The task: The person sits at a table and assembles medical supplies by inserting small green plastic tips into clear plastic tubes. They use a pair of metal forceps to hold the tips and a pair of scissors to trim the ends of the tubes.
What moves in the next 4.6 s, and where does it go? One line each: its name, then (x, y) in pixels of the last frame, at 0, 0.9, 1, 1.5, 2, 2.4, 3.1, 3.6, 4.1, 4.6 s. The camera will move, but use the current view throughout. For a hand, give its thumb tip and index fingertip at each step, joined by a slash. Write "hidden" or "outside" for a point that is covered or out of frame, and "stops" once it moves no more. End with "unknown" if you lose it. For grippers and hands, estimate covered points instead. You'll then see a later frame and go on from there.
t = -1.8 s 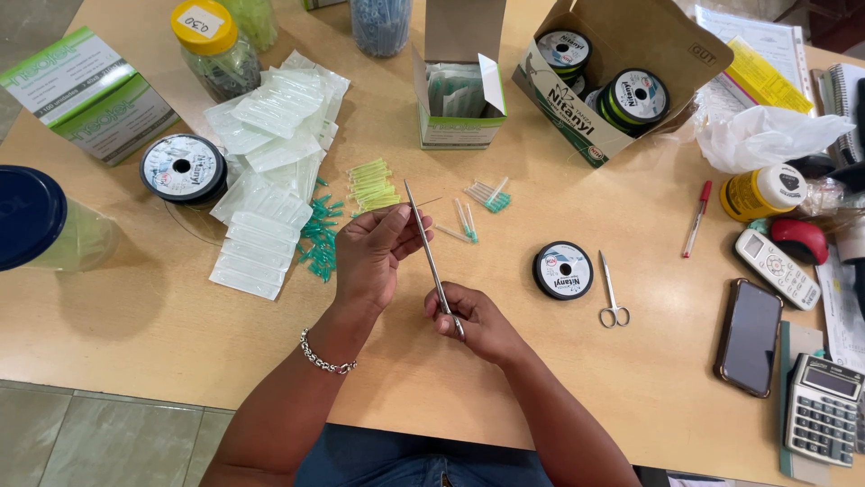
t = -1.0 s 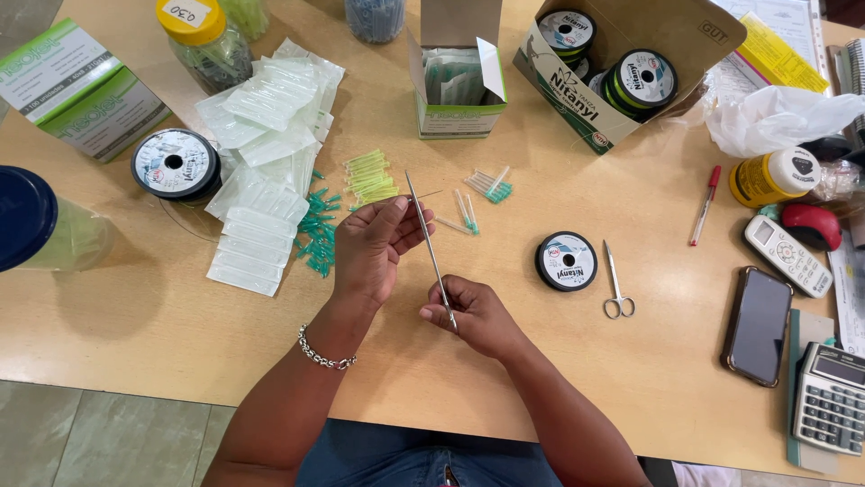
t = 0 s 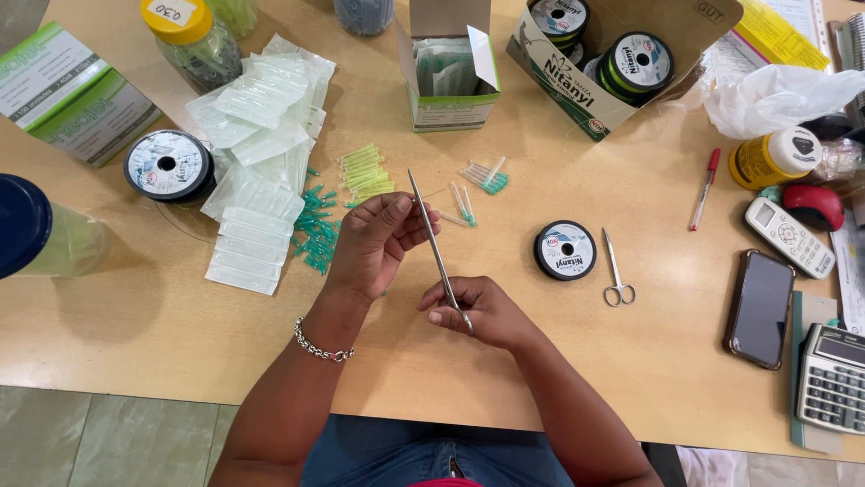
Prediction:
long metal forceps: (438, 257) (467, 309) stops
green plastic needle hub: hidden (414, 201) (428, 212) (418, 202) (357, 207) stops
thin metal needle: (431, 193) (432, 197) (446, 215) hidden hidden hidden hidden hidden (444, 233) (442, 233)
left hand: (408, 200)/(416, 201) (401, 198)/(421, 203) (417, 207)/(435, 214) (405, 202)/(417, 204) (274, 152)/(277, 143) (401, 195)/(375, 160) (460, 257)/(455, 267) (442, 234)/(446, 224) (438, 241)/(446, 236) (426, 230)/(435, 224)
right hand: (428, 316)/(424, 304) (471, 283)/(473, 267) (444, 245)/(454, 220) (565, 173)/(573, 191) outside (495, 236)/(500, 232) (482, 269)/(493, 273) (473, 239)/(474, 231) (455, 216)/(449, 215) (467, 219)/(450, 210)

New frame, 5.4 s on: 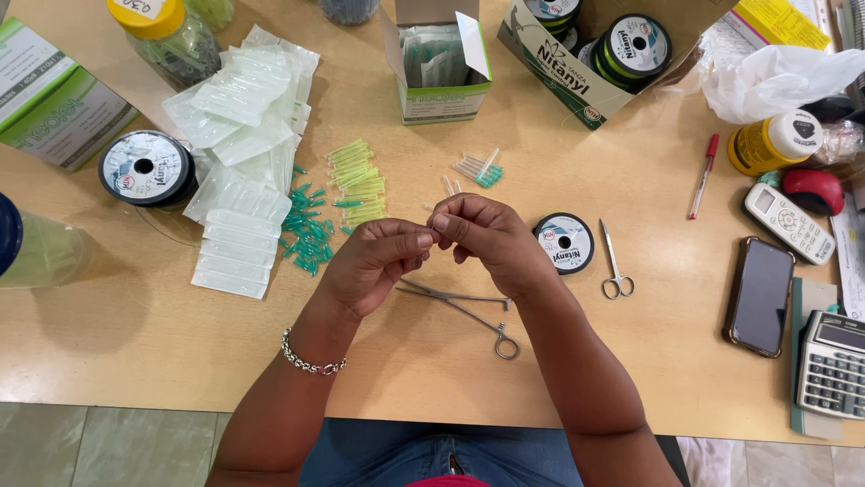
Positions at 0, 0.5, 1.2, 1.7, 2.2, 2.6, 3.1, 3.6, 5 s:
small metal scissors: (612, 264) (612, 264) (612, 264) (617, 267) (626, 269) (447, 293) (429, 268) (446, 269) (617, 267)
clear nylon thread piece: (428, 210) (429, 209) (428, 211) (422, 181) (411, 183) (401, 184) (390, 186) (404, 178) (405, 178)
left hand: (428, 239)/(437, 233) (430, 240)/(437, 235) (430, 241)/(436, 236) (419, 218)/(422, 214) (421, 212)/(425, 207) (404, 206)/(406, 201) (414, 209)/(416, 209) stops
right hand: (436, 219)/(437, 225) (439, 213)/(438, 216) (438, 216)/(435, 221) (618, 281)/(624, 271) (626, 289)/(633, 285) (417, 327)/(432, 302) (405, 300)/(419, 288) (418, 302)/(429, 296) (641, 297)/(645, 254)

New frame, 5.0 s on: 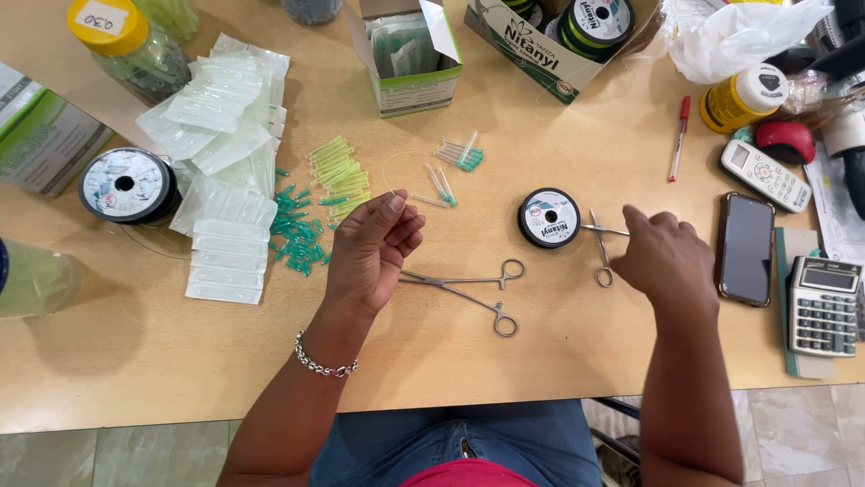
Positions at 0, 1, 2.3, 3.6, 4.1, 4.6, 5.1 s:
long metal forceps: (462, 288) (462, 288) (462, 288) (462, 288) (459, 293) (483, 305) (500, 294)
clear nylon thread piece: (385, 169) (412, 196) (410, 197) (420, 200) (394, 156) (386, 149) (385, 147)
left hand: (398, 203)/(403, 195) (420, 221)/(423, 222) (419, 222)/(422, 224) (398, 202)/(405, 199) (390, 193)/(394, 188) (382, 190)/(386, 181) (377, 188)/(381, 179)
right hand: (630, 263)/(630, 221) (419, 191)/(423, 197) (420, 197)/(423, 198) (441, 235)/(433, 219) (507, 339)/(507, 292) (537, 328)/(528, 312) (551, 326)/(552, 315)

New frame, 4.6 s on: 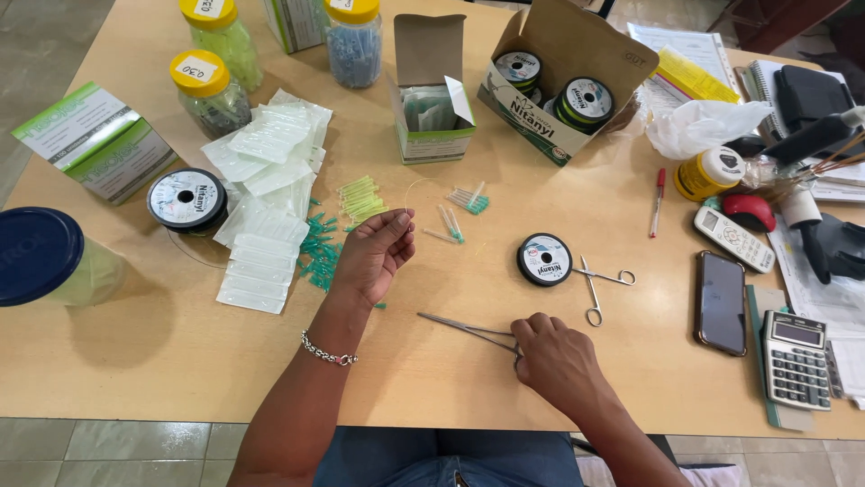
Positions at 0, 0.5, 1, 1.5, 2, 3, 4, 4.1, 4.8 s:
long metal forceps: (484, 334) (499, 326) (468, 292) (450, 255) (447, 255) (448, 253) (441, 273) (438, 277) (454, 264)
left hand: (406, 218)/(409, 212) (402, 216)/(405, 210) (405, 214)/(403, 204) (423, 209)/(418, 202) (432, 220)/(429, 212) (425, 228)/(426, 215) (414, 224)/(416, 218) (402, 218)/(403, 211) (437, 228)/(439, 227)
right hand: (533, 356)/(526, 341) (546, 357)/(548, 346) (466, 362)/(464, 329) (485, 303)/(442, 300) (492, 301)/(442, 303) (491, 297)/(456, 305) (466, 324)/(447, 324) (470, 328)/(442, 328) (518, 304)/(452, 320)

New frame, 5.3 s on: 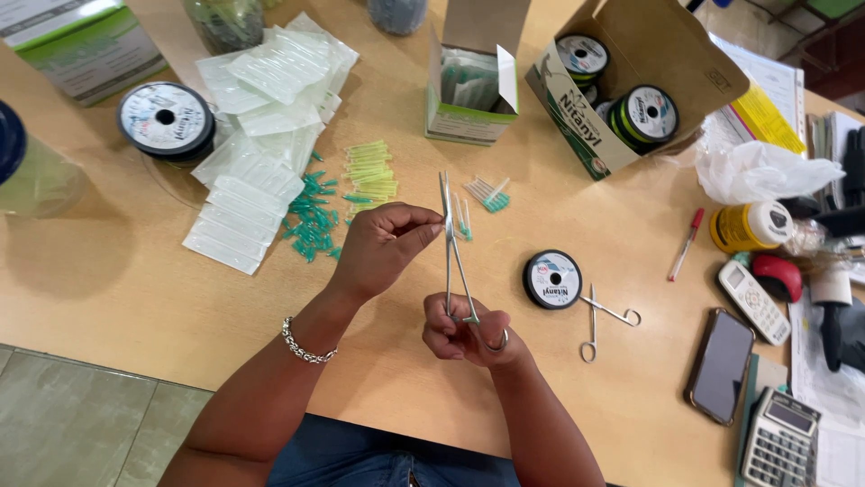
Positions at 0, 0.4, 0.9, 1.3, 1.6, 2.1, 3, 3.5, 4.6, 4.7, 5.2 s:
long metal forceps: (456, 266) (458, 265) (456, 266) (454, 266) (458, 266) (456, 264) (438, 276) (446, 284) stops
left hand: (440, 227)/(441, 221) (439, 227)/(443, 217) (435, 230)/(441, 219) (435, 230)/(441, 219) (436, 230)/(444, 220) (435, 230)/(443, 219) (415, 210)/(420, 191) (455, 255)/(459, 246) (468, 287)/(470, 280) (466, 281)/(466, 275) (464, 294)/(468, 290)
right hand: (519, 318)/(448, 328) (511, 317)/(461, 328) (513, 317)/(462, 331) (515, 317)/(462, 331) (520, 318)/(462, 333) (507, 319)/(466, 333) (443, 324)/(462, 304) (460, 282)/(466, 276) (478, 264)/(477, 268) (479, 275)/(483, 285) (486, 276)/(481, 279)

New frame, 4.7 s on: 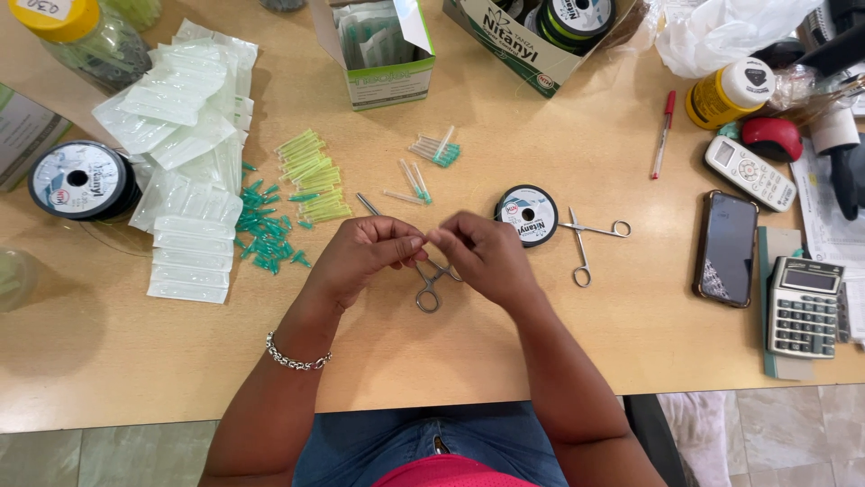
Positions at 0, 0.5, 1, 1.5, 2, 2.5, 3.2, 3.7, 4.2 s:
thin metal needle: hidden hidden hidden (412, 214) (406, 217) hidden hidden (440, 227) hidden
left hand: (424, 245)/(425, 239) (424, 259)/(430, 253) (417, 232)/(423, 223) (407, 227)/(407, 203) (408, 239)/(417, 215) (431, 276)/(442, 251) (425, 249)/(431, 221) (430, 239)/(441, 228) (431, 245)/(437, 239)
right hand: (434, 235)/(443, 243) (436, 235)/(433, 239) (438, 241)/(432, 239) (424, 251)/(420, 251) (426, 250)/(425, 251) (446, 227)/(443, 221) (439, 231)/(439, 230) (448, 233)/(447, 238) (463, 219)/(461, 219)

